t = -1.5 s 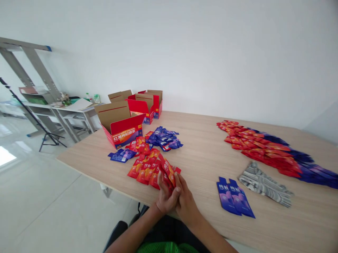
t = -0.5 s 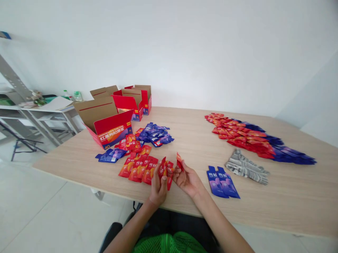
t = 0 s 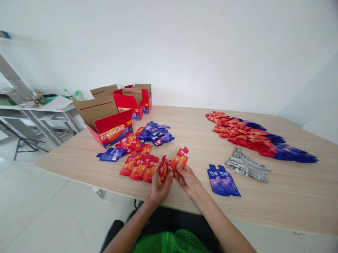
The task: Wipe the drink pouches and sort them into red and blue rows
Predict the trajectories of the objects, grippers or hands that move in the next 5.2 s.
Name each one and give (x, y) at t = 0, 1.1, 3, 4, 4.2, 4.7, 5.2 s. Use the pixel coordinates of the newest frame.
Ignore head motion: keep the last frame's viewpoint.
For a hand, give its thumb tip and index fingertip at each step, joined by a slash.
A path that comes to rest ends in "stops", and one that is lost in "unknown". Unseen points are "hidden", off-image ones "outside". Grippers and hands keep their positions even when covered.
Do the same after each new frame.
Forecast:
red drink pouch: (179, 160) (178, 176) (178, 180) stops
red drink pouch: (163, 169) (163, 165) hidden (176, 168) (174, 171) (175, 172) (178, 165)
left hand: (169, 173)/(161, 163) (163, 173)/(161, 164) (173, 180)/(169, 163) unknown
right hand: (176, 165)/(175, 165) (175, 182)/(174, 174) unknown

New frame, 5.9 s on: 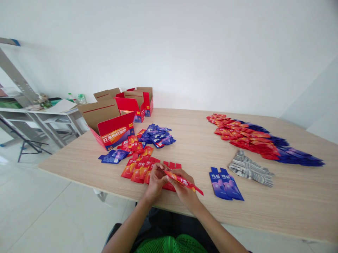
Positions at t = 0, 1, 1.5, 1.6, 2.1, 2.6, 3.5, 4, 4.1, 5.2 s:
red drink pouch: (181, 181) (190, 175) (183, 179) (182, 179) (169, 173) stops
left hand: (170, 177)/(165, 173) (175, 179)/(177, 180) (180, 186)/(179, 179) (179, 184)/(178, 174) (168, 181)/(164, 167) (162, 176)/(156, 162) (145, 175)/(141, 161) (156, 186)/(158, 171) (156, 185)/(157, 170) (173, 189)/(174, 180)
right hand: (170, 177)/(169, 174) (186, 165)/(186, 165) (182, 169)/(184, 165) (181, 170)/(180, 163) (171, 178)/(170, 167) (167, 182)/(169, 169) (153, 186)/(159, 167) (155, 190)/(161, 172) (154, 191)/(162, 171) (167, 208)/(159, 193)

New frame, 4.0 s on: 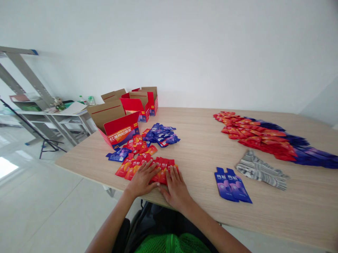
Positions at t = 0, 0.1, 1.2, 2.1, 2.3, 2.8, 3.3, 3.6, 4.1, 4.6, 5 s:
red drink pouch: hidden hidden (141, 143) (141, 143) (141, 143) (140, 143) (153, 142) (162, 146) (172, 175) (172, 165) (183, 161)
red drink pouch: hidden hidden hidden hidden hidden (137, 145) (150, 143) (159, 149) (169, 177) (167, 165) (168, 166)
left hand: (159, 185)/(161, 170) (159, 184)/(160, 169) (176, 188)/(178, 179) (179, 190)/(175, 181) (179, 191)/(175, 181) (179, 191)/(176, 181) (180, 194)/(176, 178) (163, 187)/(170, 174) (161, 170)/(174, 178) (169, 174)/(162, 167) (169, 173)/(168, 168)
right hand: (159, 188)/(165, 170) (157, 189)/(165, 170) (169, 206)/(160, 192) (147, 155)/(135, 148) (144, 156)/(136, 149) (149, 151)/(140, 148) (159, 140)/(153, 139) (168, 142)/(165, 144) (180, 163)/(176, 163) (170, 167)/(170, 171) (186, 152)/(183, 155)

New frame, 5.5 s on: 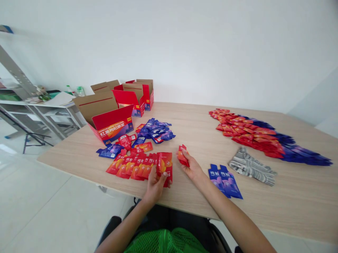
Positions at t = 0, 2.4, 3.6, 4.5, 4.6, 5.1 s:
red drink pouch: (183, 156) (173, 172) (173, 169) stops
red drink pouch: (164, 164) (160, 163) (162, 165) (168, 177) (168, 177) (175, 172)
left hand: (168, 171)/(163, 169) (163, 172)/(157, 164) (160, 170)/(157, 174) (164, 172)/(161, 184) (165, 174)/(161, 185) (177, 184)/(169, 194)
right hand: (181, 149)/(181, 150) (172, 185)/(175, 172) (172, 167)/(172, 165) (170, 169)/(167, 172) (169, 169)/(167, 172) (176, 162)/(176, 167)

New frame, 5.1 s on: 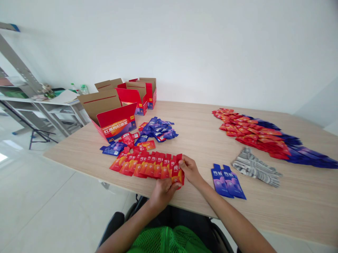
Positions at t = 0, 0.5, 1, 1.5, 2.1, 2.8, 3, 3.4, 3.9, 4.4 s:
red drink pouch: (178, 171) (186, 167) (183, 172) (182, 172) (181, 172) (182, 176) stops
red drink pouch: hidden hidden hidden hidden (130, 135) (130, 135) (135, 133) (139, 133) (142, 135) (141, 131)
left hand: (179, 182)/(171, 192) (184, 193)/(186, 187) (175, 188)/(186, 180) (175, 188)/(186, 177) (186, 205)/(188, 185) (140, 140)/(128, 129) (140, 141)/(129, 134) (140, 142)/(140, 134) (140, 142)/(138, 134) (136, 136)/(137, 132)
right hand: (180, 160)/(179, 166) (183, 152)/(186, 161) (178, 162)/(185, 166) (176, 167)/(178, 168) (177, 167)/(176, 166) (176, 165)/(176, 167) stops

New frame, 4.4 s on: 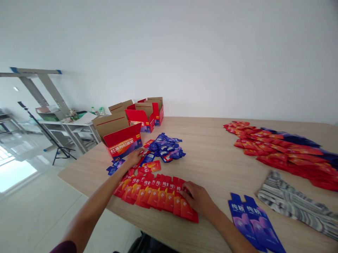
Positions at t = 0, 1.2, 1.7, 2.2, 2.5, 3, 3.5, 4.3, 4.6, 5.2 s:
red drink pouch: (144, 155) (156, 161) (198, 204) (201, 202) (209, 185) (190, 181) (184, 182) (180, 178) stops
red drink pouch: (142, 156) (154, 154) (188, 187) (192, 188) (166, 173) (170, 171) (164, 168) (184, 220) (180, 217) (181, 191)
left hand: (143, 155)/(144, 151) (149, 161)/(155, 157) (187, 193)/(198, 194) (183, 190)/(193, 183) (166, 177)/(166, 171) (172, 175)/(168, 169) (166, 174)/(165, 162) (181, 210)/(187, 211) (181, 215)/(184, 214) (170, 209)/(169, 196)
right hand: (183, 191)/(183, 194) (187, 182)/(185, 188) (194, 179)/(185, 181) (197, 180)/(191, 179) (216, 168)/(200, 167) (191, 176)/(189, 171) (186, 180)/(186, 173) (193, 207)/(175, 191) (183, 209)/(178, 187) (188, 184)/(190, 183)

